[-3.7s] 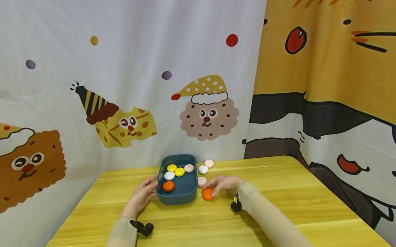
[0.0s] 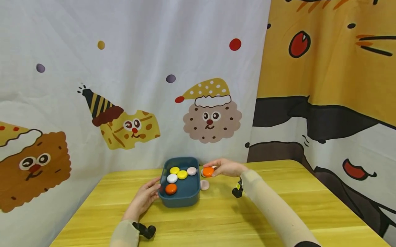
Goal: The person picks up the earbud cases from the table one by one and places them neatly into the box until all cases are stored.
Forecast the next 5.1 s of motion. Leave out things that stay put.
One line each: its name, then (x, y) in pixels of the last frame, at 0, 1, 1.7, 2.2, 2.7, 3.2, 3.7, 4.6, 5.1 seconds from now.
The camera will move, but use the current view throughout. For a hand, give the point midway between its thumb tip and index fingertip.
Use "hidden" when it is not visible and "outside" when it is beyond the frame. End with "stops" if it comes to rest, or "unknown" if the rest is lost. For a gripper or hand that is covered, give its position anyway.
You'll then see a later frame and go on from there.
orange earbud case: (208, 172) (199, 168) (192, 169) (187, 170) (183, 172) (181, 173) (178, 176) (180, 182) (180, 182)
right hand: (207, 173) (199, 169) (191, 170) (187, 171) (184, 173) (181, 172) (179, 176) (183, 167) (200, 165)

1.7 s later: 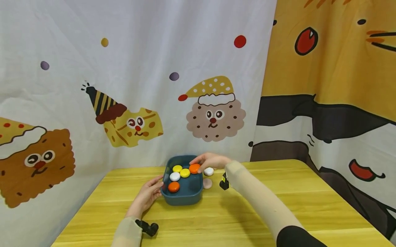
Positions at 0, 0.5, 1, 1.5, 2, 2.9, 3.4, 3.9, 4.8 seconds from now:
orange earbud case: (195, 168) (190, 169) (186, 171) (183, 171) (181, 174) (183, 181) stops
right hand: (194, 169) (190, 170) (187, 172) (184, 171) (182, 174) (185, 166) (203, 164) (207, 177) (205, 184)

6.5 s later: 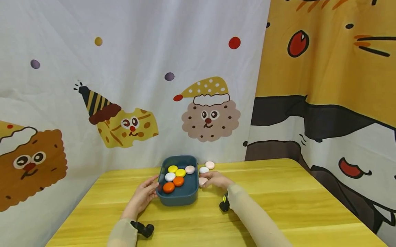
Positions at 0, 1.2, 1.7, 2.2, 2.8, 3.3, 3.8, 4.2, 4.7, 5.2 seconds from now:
pink earbud case: (203, 182) (206, 175) (207, 171) (205, 167) (203, 163) (200, 164) (197, 165) (193, 166) (190, 168) (189, 172)
right hand: (201, 183) (205, 176) (206, 172) (204, 168) (201, 164) (198, 165) (194, 166) (191, 168) (188, 169) (187, 172)

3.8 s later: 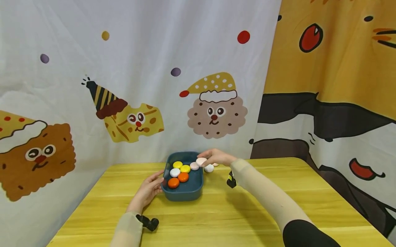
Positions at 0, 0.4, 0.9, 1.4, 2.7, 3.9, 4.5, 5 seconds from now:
pink earbud case: (202, 162) (198, 163) (195, 164) (194, 169) (195, 174) stops
right hand: (199, 163) (196, 164) (193, 166) (192, 169) (209, 168) (208, 173) stops

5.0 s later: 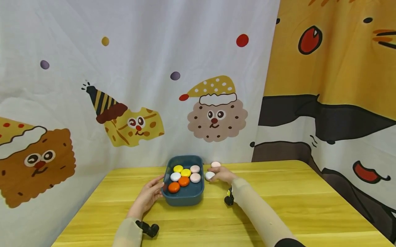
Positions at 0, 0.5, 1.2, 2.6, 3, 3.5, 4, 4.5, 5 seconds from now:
white earbud case: (210, 176) (212, 173) (212, 171) (214, 168) (211, 167) (204, 167) (200, 171) (196, 176) (194, 176)
right hand: (210, 176) (212, 174) (211, 171) (213, 169) (209, 167) (202, 169) (199, 172) (194, 176) (192, 176)

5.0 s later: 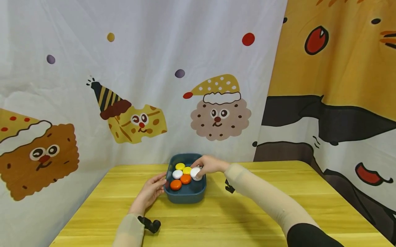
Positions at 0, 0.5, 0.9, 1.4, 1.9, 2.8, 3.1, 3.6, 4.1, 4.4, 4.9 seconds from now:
white earbud case: (196, 174) (193, 174) (189, 179) (185, 185) (187, 190) stops
right hand: (194, 174) (191, 176) (187, 181) (183, 187) (182, 185) (212, 155) (216, 157) (217, 162) (216, 163) (216, 163) (217, 166)

